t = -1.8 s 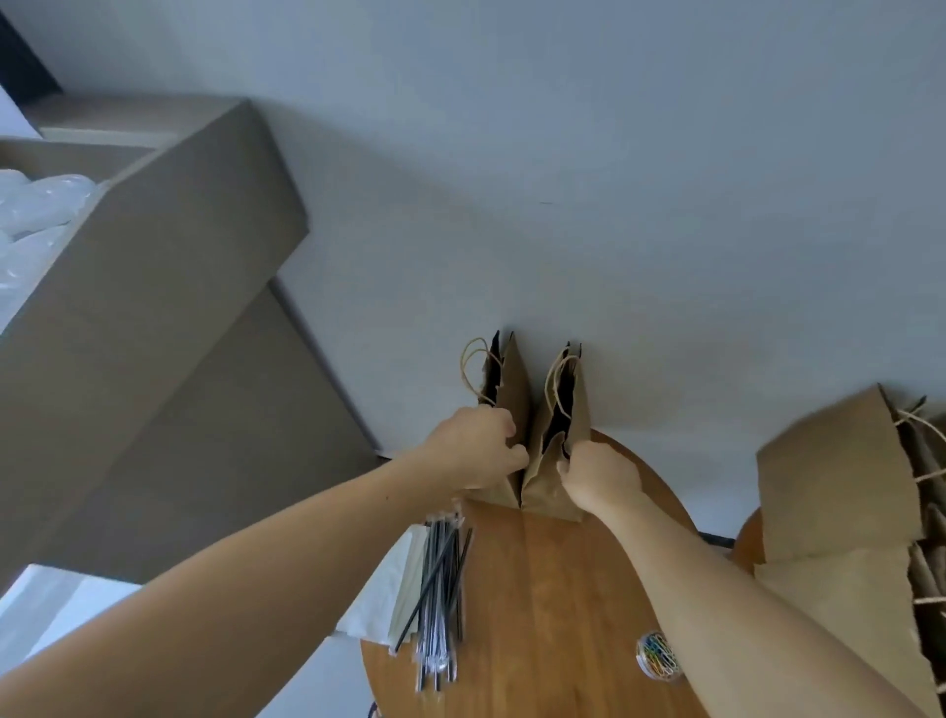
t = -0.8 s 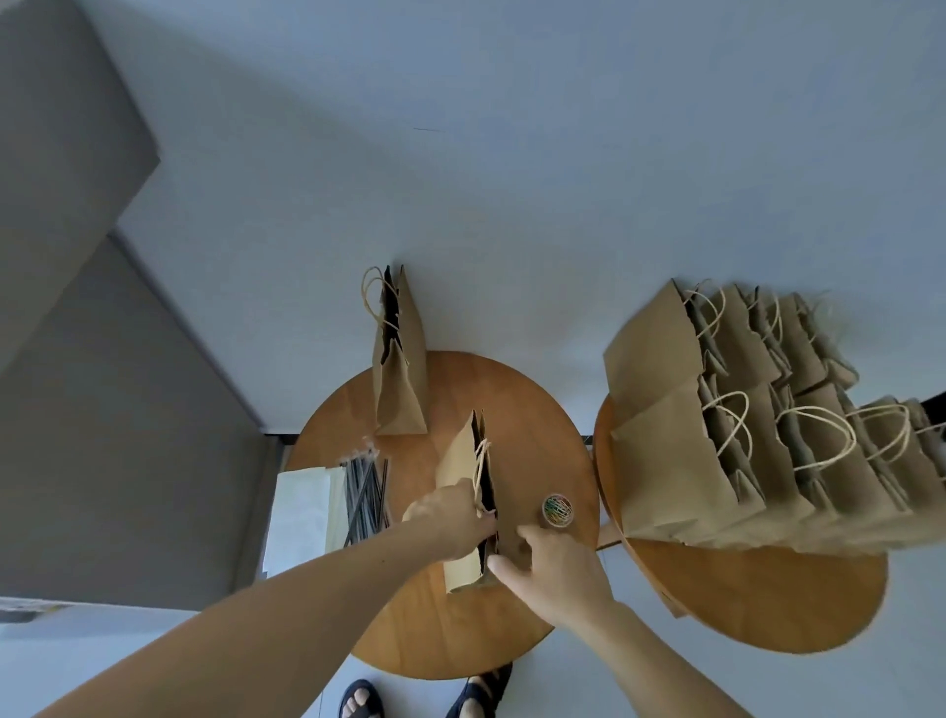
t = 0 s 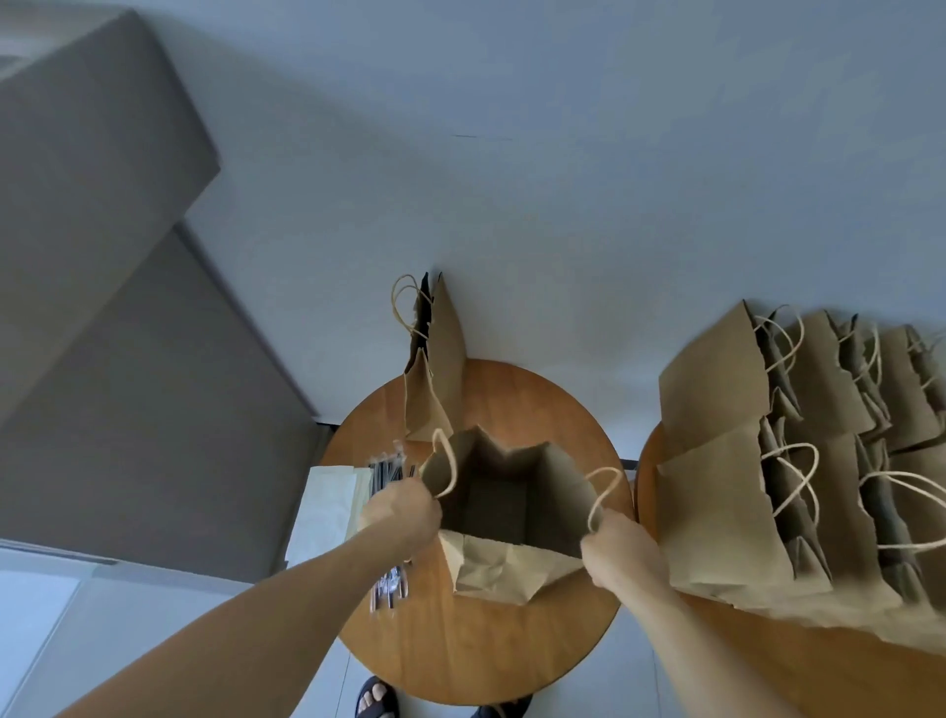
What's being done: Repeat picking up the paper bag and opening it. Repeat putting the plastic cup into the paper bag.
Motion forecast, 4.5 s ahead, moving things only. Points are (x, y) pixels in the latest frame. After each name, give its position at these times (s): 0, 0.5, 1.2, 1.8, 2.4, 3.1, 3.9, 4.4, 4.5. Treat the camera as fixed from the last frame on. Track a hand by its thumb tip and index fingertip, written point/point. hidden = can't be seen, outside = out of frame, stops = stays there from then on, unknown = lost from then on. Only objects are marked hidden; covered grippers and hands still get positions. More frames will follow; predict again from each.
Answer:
brown paper bag: (510, 518) (471, 514) (471, 514) (471, 514) (471, 514) (471, 514) (471, 514) (471, 514) (472, 561)
clear lidded plastic cup: hidden hidden outside outside outside outside (470, 324) (494, 411) (493, 413)
left hand: (422, 499)/(419, 509) (465, 567)/(454, 500) (187, 237)/(181, 180) outside outside outside (407, 365)/(403, 334) (488, 559)/(467, 487) (488, 535)/(460, 505)
right hand: (589, 531)/(589, 543) (515, 564)/(542, 517) (318, 250)/(330, 209) outside outside outside (441, 324)/(458, 231) (478, 424)/(497, 344) (477, 424)/(498, 347)

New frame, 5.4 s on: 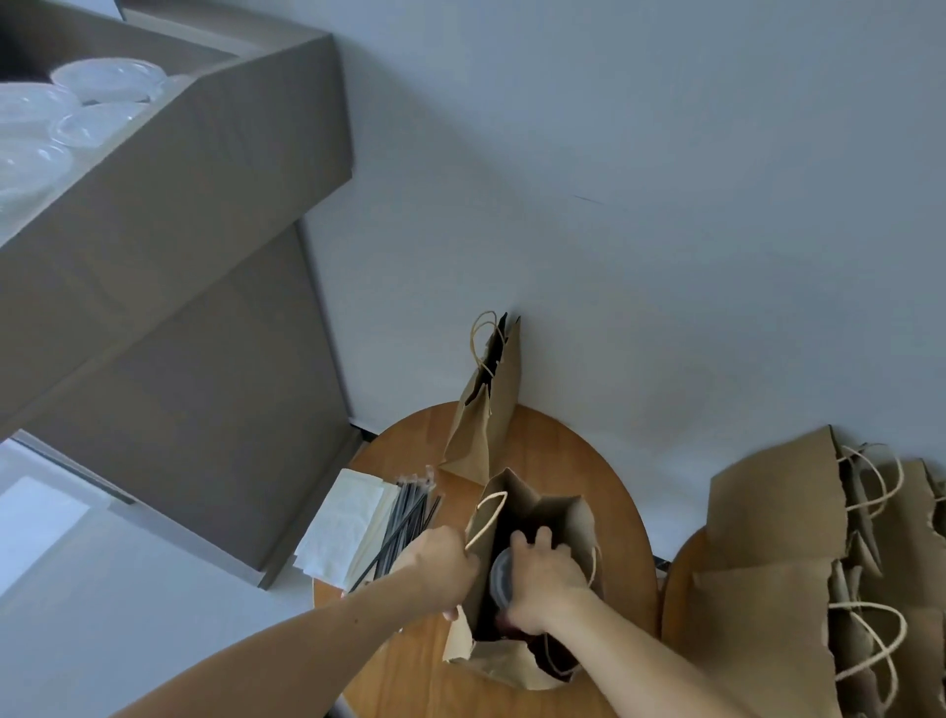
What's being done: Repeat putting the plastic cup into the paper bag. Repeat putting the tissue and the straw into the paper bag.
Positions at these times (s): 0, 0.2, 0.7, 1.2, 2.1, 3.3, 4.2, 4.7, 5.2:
brown paper bag: (523, 592) (521, 576) (524, 567) (509, 587) (512, 563) stops
white tissue: hidden hidden hidden hidden (343, 514) (348, 510) (364, 460) (406, 421) (475, 417)
wrapped black straw: hidden hidden hidden hidden hidden hidden (406, 463) (411, 443) (477, 432)
left hand: (463, 553)/(462, 566) (458, 550)/(456, 552) (459, 545)/(459, 543) (478, 560)/(468, 563) (318, 461)/(325, 468) (350, 492)/(350, 497) (359, 453)/(369, 441) (418, 405)/(419, 404) (491, 386)/(491, 387)
right hand: (502, 618)/(514, 543) (496, 595)/(504, 543) (480, 601)/(499, 543) (523, 541)/(515, 543) (359, 512)/(367, 530) (364, 511)/(373, 517) (400, 459)/(401, 467) (405, 420)/(408, 424) (469, 431)/(476, 418)

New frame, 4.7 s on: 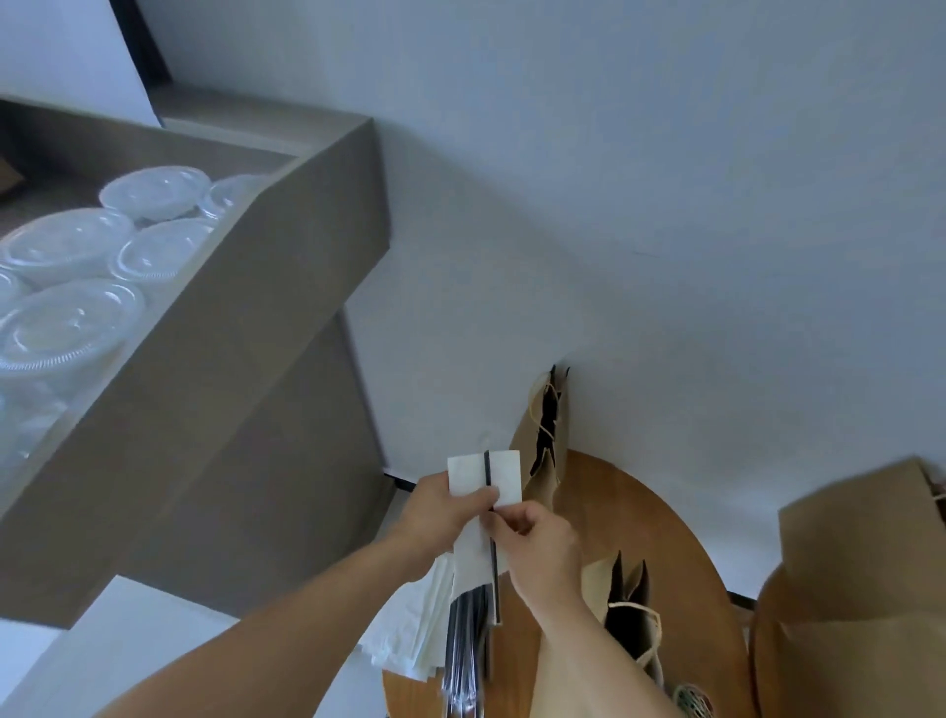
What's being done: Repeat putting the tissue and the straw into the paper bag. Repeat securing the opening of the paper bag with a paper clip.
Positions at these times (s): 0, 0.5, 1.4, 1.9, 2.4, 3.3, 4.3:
brown paper bag: (609, 637) (609, 637) (598, 696) (604, 665) (606, 669) (600, 664) (636, 628)
white tissue: (483, 511) (569, 512) (646, 563) (595, 654) (583, 669) hidden hidden
wrapped black straw: (492, 536) (572, 528) (647, 557) (597, 654) (587, 647) hidden hidden
left hand: (494, 492)/(492, 488) (582, 477)/(579, 474) (584, 647)/(581, 665) (557, 643)/(565, 672) (560, 638)/(553, 666) (625, 704)/(606, 674) (627, 603)/(630, 609)
right hand: (483, 511)/(488, 516) (563, 528)/(566, 509) (640, 563)/(649, 570) (599, 652)/(593, 640) (598, 653)/(595, 643) (647, 630)/(622, 652) (689, 596)/(688, 581)

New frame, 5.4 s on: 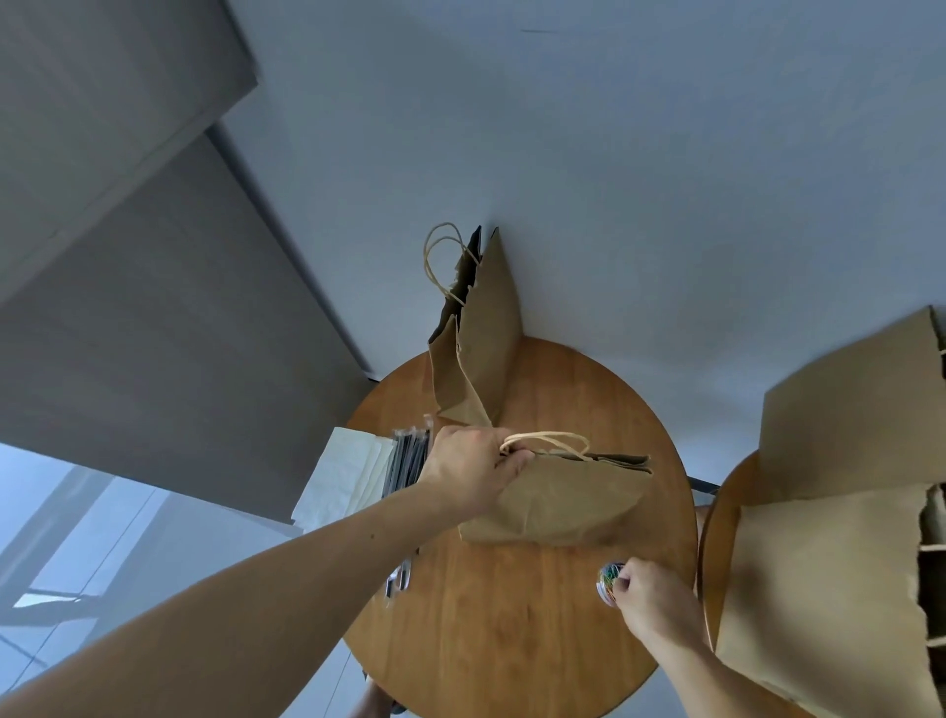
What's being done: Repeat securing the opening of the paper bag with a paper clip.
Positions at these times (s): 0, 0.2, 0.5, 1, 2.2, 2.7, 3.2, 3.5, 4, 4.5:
brown paper bag: (554, 496) (555, 497) (554, 496) (545, 497) (539, 501) (539, 499) (529, 502) (539, 497) (541, 490) (425, 416)
paper clip: hidden hidden hidden (571, 506) (540, 447) (543, 455) (537, 454) outside stops
left hand: (526, 443)/(521, 450) (528, 443)/(523, 450) (527, 443)/(523, 450) (528, 444)/(520, 461) (523, 442)/(534, 441) (522, 443)/(524, 456) (521, 449)/(518, 459) (470, 488)/(474, 417) (457, 467)/(468, 471) (309, 374)/(326, 387)
right hand: (617, 573)/(619, 578) (611, 577)/(617, 581) (619, 580)/(618, 579) (571, 518)/(564, 510) (546, 439)/(535, 429) (540, 446)/(537, 442) (533, 458)/(529, 435) (616, 471)/(633, 441) (617, 470)/(618, 478) (546, 345)/(551, 374)

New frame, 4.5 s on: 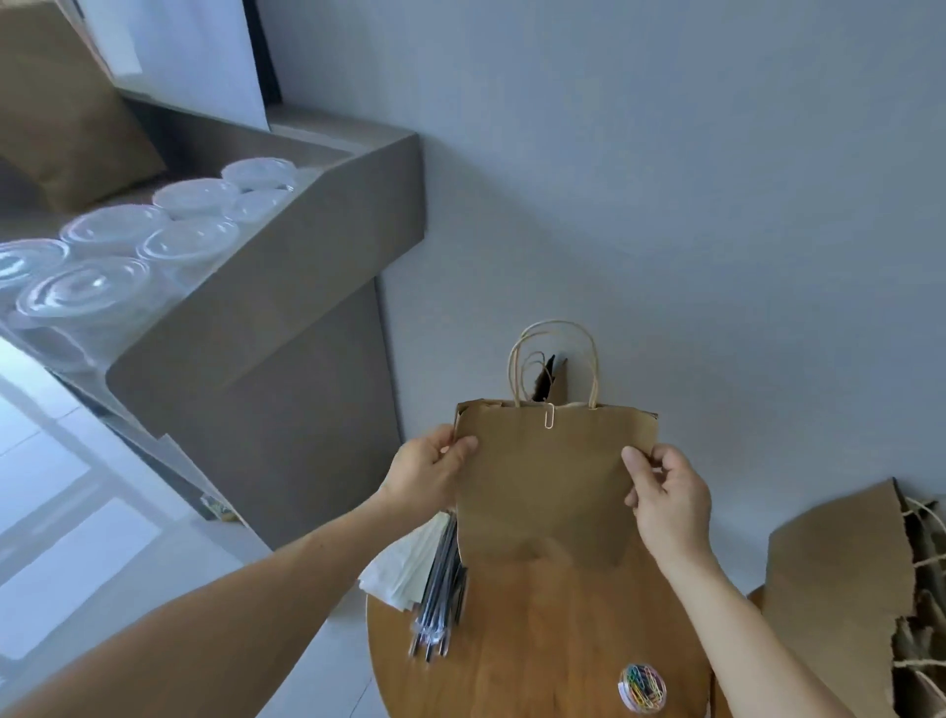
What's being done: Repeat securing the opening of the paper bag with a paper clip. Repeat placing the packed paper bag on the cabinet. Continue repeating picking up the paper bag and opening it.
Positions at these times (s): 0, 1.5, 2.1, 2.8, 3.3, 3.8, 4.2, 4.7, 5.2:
brown paper bag: (550, 481) outside outside outside stops
left hand: (469, 440)/(471, 451) outside outside outside outside outside (148, 209)/(204, 163) (487, 406)/(530, 366) (503, 394)/(504, 385)
right hand: (628, 450)/(629, 470) outside outside outside outside outside/(50, 155) (218, 249)/(277, 220) (549, 473)/(589, 461) (543, 430)/(560, 440)

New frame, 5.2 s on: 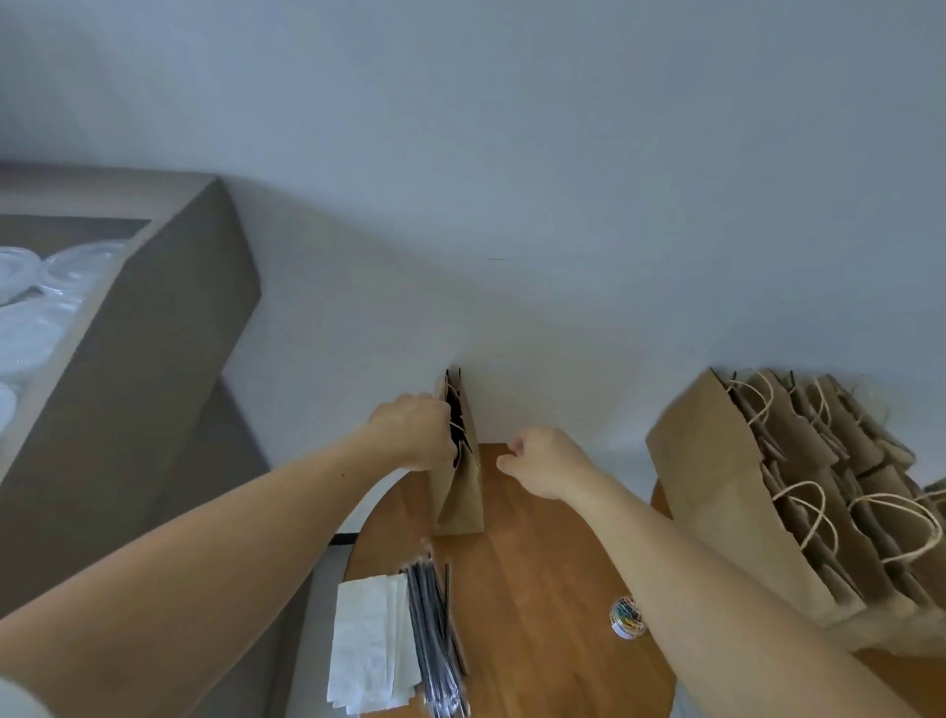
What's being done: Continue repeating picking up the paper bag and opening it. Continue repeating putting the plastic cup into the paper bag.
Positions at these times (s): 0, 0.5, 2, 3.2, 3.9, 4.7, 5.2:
brown paper bag: (457, 462) (461, 452) (614, 580) (699, 604) (699, 604) hidden hidden
left hand: (449, 440)/(440, 429) (423, 478)/(407, 474) (587, 600)/(540, 565) (562, 632)/(516, 573) (374, 423)/(344, 363) outside outside
right hand: (501, 457)/(513, 456) (476, 456)/(484, 462) (594, 584)/(591, 589) (605, 632)/(599, 569) (469, 425)/(449, 386) outside outside

